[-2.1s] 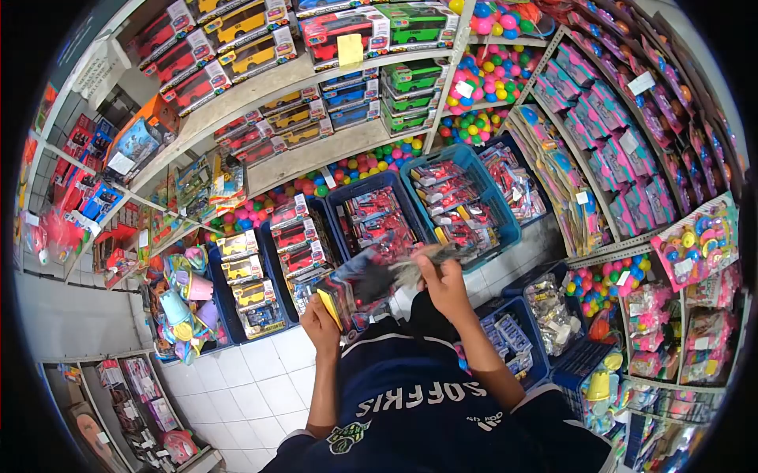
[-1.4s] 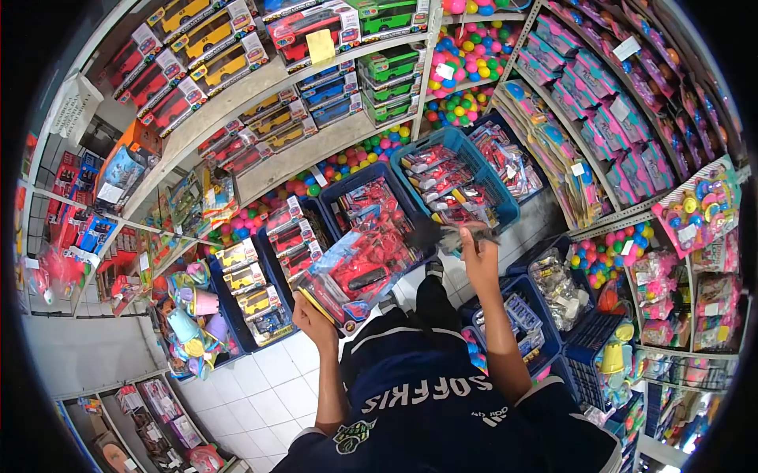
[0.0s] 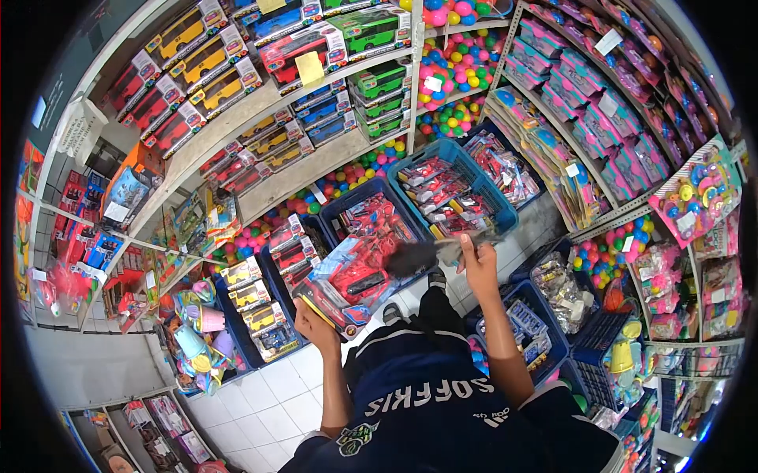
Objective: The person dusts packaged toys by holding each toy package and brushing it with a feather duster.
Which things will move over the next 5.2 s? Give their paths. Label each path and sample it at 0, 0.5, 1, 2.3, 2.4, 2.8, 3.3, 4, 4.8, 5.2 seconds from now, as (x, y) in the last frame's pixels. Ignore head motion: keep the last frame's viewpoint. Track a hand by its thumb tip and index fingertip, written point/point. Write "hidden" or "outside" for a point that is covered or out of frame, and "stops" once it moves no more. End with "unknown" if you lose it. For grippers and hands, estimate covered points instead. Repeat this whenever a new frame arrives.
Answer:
red and blue toy blister package: (356, 272) (373, 274) (391, 275) (446, 174) (450, 172) (455, 160) (460, 151) (380, 194) (317, 242) (303, 263)
black and grey feather duster: (435, 251) (444, 250) (453, 247) (514, 151) (514, 146) (524, 161) (519, 149) (441, 162) (367, 211) (355, 265)
left hand: (297, 302)/(319, 301) (311, 301)/(331, 306) (336, 286)/(353, 298) (395, 187)/(410, 196) (398, 183)/(412, 189) (408, 169)/(422, 174) (412, 162)/(428, 169) (339, 234)/(352, 226) (276, 292)/(288, 277) (263, 313)/(280, 299)
right hand: (463, 237)/(460, 252) (475, 244)/(463, 251) (478, 236)/(469, 239) (532, 152)/(526, 155) (533, 150)/(526, 153) (542, 147)/(534, 153) (530, 151)/(524, 152) (465, 160)/(456, 164) (397, 211)/(391, 214) (383, 233)/(377, 235)

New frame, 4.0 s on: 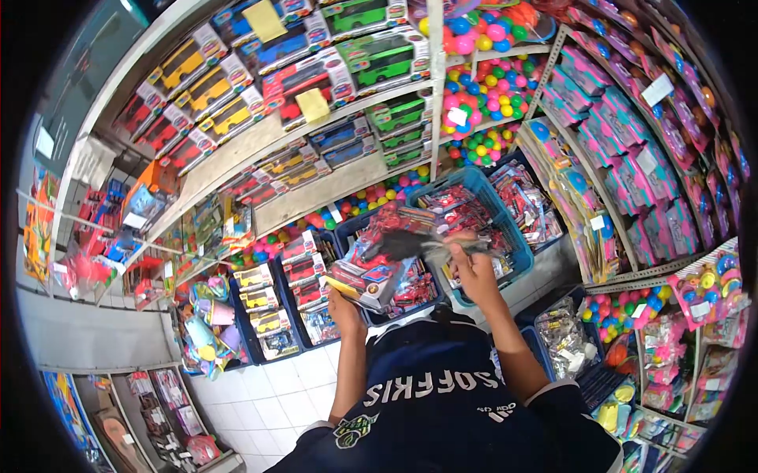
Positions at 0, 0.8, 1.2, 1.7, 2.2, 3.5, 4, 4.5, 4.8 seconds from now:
red and blue toy blister package: (374, 251) (309, 288) (291, 311) (275, 340) (282, 349) (318, 354) (335, 347) stops
black and grey feather duster: (426, 246) (342, 290) (325, 336) (291, 358) (303, 365) (352, 383) (346, 373) (346, 369) (350, 367)
left hand: (327, 287)/(343, 278) (269, 326)/(282, 313) (253, 346)/(271, 334) (253, 365)/(272, 360) (256, 369)/(275, 366) (293, 350)/(311, 360) (310, 342)/(325, 351) (314, 345)/(326, 353) (317, 346)/(327, 356)
right hand: (452, 249)/(444, 247) (367, 298)/(365, 295) (347, 322)/(346, 317) (299, 340)/(302, 339) (300, 338)/(305, 340) (356, 356)/(358, 357) (357, 368)/(361, 366) (358, 367)/(362, 364) (364, 363)/(368, 360)

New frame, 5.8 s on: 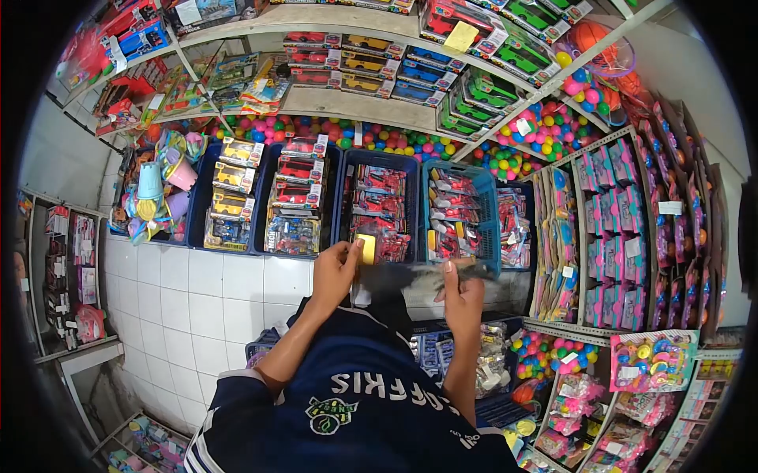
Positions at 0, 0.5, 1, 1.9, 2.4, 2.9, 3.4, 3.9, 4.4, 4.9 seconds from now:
red and blue toy blister package: (373, 260) (369, 262) (339, 255) (325, 242) (318, 224) (318, 206) (333, 196) (346, 200) (338, 210) (341, 212)
black and grey feather duster: (417, 279) (414, 275) (369, 274) (376, 236) (378, 240) (388, 217) (404, 225) (411, 230) (407, 229) (400, 242)
left hand: (360, 242)/(355, 260) (354, 245)/(351, 260) (325, 234)/(326, 251) (294, 223)/(300, 246) (265, 217)/(285, 227) (263, 227)/(280, 221) (275, 224)/(292, 216) (282, 223)/(301, 218) (281, 231)/(300, 225) (286, 240)/(302, 231)
right hand: (449, 264)/(444, 269) (440, 260)/(441, 261) (392, 292)/(396, 279) (404, 240)/(406, 233) (412, 230)/(412, 225) (415, 226)/(414, 224) (438, 232)/(431, 242) (449, 235)/(442, 246) (463, 245)/(453, 241) (460, 255)/(450, 247)

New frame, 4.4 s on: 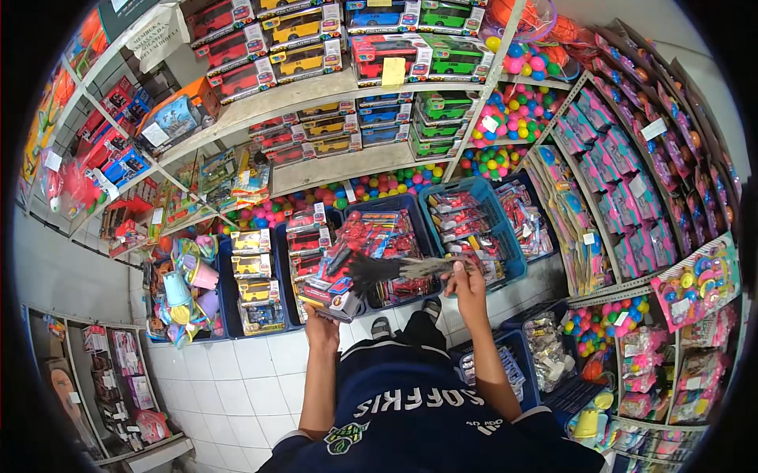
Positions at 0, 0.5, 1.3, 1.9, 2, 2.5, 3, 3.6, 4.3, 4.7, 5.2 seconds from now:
red and blue toy blister package: (347, 270) (350, 271) (347, 270) (346, 269) (347, 267) (361, 250) (388, 250) (402, 248) (477, 223) (502, 222) (506, 224)
black and grey feather duster: (405, 268) (402, 282) (397, 291) (402, 281) (412, 262) (426, 256) (441, 271) (480, 244) (542, 226) (555, 210) (554, 187)
left hand: (303, 304)/(319, 293) (310, 310)/(323, 298) (306, 313)/(321, 302) (302, 303)/(316, 294) (302, 299)/(316, 290) (309, 274)/(329, 272) (336, 261)/(353, 260) (342, 258)/(359, 262) (428, 212)/(439, 229) (471, 200)/(471, 223) (481, 206)/(481, 225)
right hand: (459, 264)/(451, 263) (459, 274)/(449, 270) (452, 276)/(443, 275) (459, 264)/(449, 265) (461, 261)/(452, 262) (476, 253)/(469, 251) (485, 264)/(478, 262) (510, 247)/(507, 244) (572, 230)/(566, 229) (585, 215)/(577, 213) (584, 193)/(575, 192)

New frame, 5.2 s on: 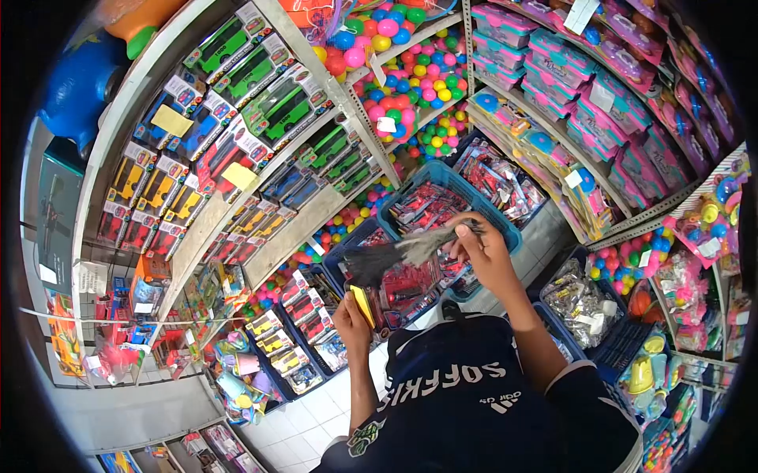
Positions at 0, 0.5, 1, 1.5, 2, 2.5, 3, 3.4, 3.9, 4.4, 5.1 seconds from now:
red and blue toy blister package: (394, 290) (389, 290) (387, 304) (394, 310) (401, 308) (381, 304) (360, 315) (353, 323) (331, 334) (311, 361) (295, 370)
black and grey feather duster: (405, 252) (419, 248) (419, 262) (408, 272) (413, 268) (415, 278) (390, 261) (375, 262) (375, 270) (338, 308) (318, 369)
left hand: (348, 295)/(364, 307) (340, 295)/(351, 308) (339, 304)/(351, 319) (347, 306)/(363, 324) (364, 299)/(377, 322) (345, 300)/(361, 325) (322, 325)/(343, 339) (310, 344)/(331, 350) (289, 362)/(311, 367) (272, 382)/(294, 386) (262, 405)/(275, 394)
right hand: (462, 229)/(453, 228) (479, 229)/(471, 225) (487, 236)/(477, 235) (477, 247)/(466, 242) (481, 256)/(470, 255) (470, 245)/(464, 248) (433, 228)/(428, 228) (422, 226)/(418, 224) (415, 249)/(415, 244) (371, 293)/(374, 286) (330, 355)/(337, 342)

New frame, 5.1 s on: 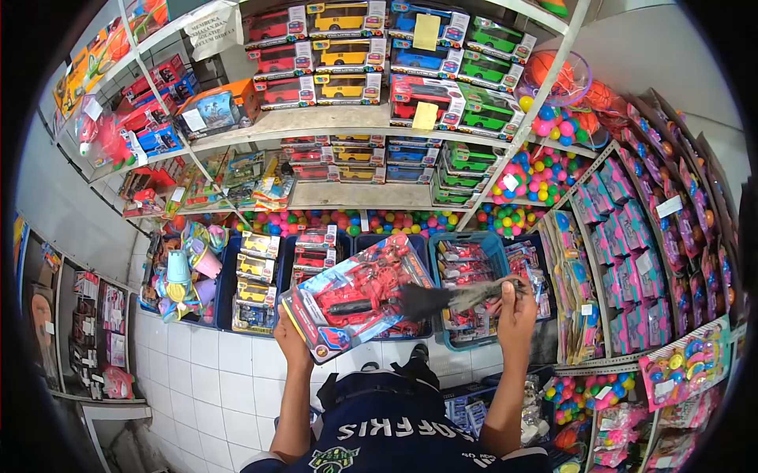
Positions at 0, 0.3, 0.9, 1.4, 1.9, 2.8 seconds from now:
red and blue toy blister package: (359, 297) (348, 300) (358, 306) (374, 318) (369, 322) (362, 326)
black and grey feather duster: (454, 298) (434, 300) (430, 291) (411, 301) (431, 301) (421, 323)
left hand: (280, 308)/(303, 308) (271, 317)/(293, 311) (281, 317)/(306, 316) (296, 321)/(320, 325) (294, 322)/(319, 326) (296, 333)/(318, 342)
right hand: (507, 283)/(502, 280) (493, 290)/(488, 285) (496, 310)/(490, 300) (473, 319)/(469, 307) (489, 320)/(485, 310) (484, 325)/(480, 317)

